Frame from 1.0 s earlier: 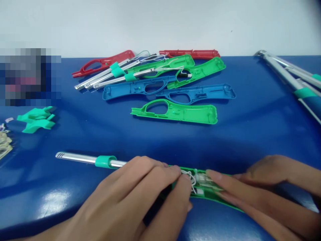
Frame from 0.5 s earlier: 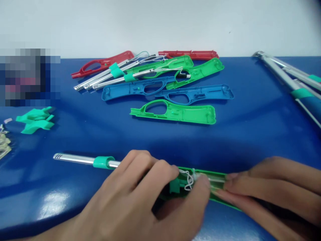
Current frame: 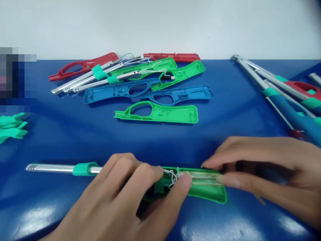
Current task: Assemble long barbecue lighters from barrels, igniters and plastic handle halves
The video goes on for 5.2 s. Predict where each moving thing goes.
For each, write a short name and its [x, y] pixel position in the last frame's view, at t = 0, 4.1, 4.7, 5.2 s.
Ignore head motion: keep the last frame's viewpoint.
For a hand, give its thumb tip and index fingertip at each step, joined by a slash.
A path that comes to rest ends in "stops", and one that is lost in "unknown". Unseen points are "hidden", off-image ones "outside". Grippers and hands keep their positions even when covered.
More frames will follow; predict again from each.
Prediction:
green lighter body with metal barrel: [161, 181] [146, 178] [145, 181] [144, 181]
clear gas tank: [202, 177] [200, 198] [184, 198] [181, 201]
left hand: [151, 197]/[185, 181] [160, 184]/[177, 179] [164, 185]/[177, 179] [158, 181]/[172, 179]

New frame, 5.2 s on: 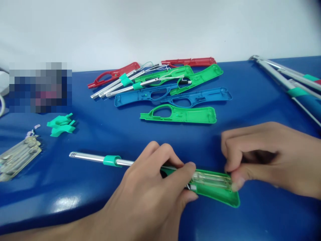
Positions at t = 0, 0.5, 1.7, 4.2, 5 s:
green lighter body with metal barrel: [168, 172] [167, 172] [169, 179] stops
green plastic handle half: [181, 115] [181, 115] [181, 115] hidden [195, 102]
left hand: [181, 173]/[193, 173] [188, 182]/[196, 158] [132, 152]/[162, 143] [140, 196]/[167, 185] [139, 194]/[169, 182]
right hand: [218, 172]/[238, 181] [227, 186]/[231, 178] unknown

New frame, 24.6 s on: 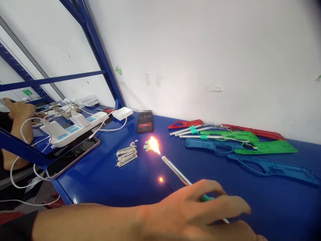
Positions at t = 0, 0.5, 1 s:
green lighter body with metal barrel: [221, 216] [220, 214] [240, 210]
left hand: [251, 233]/outside [245, 232]/[249, 240] outside

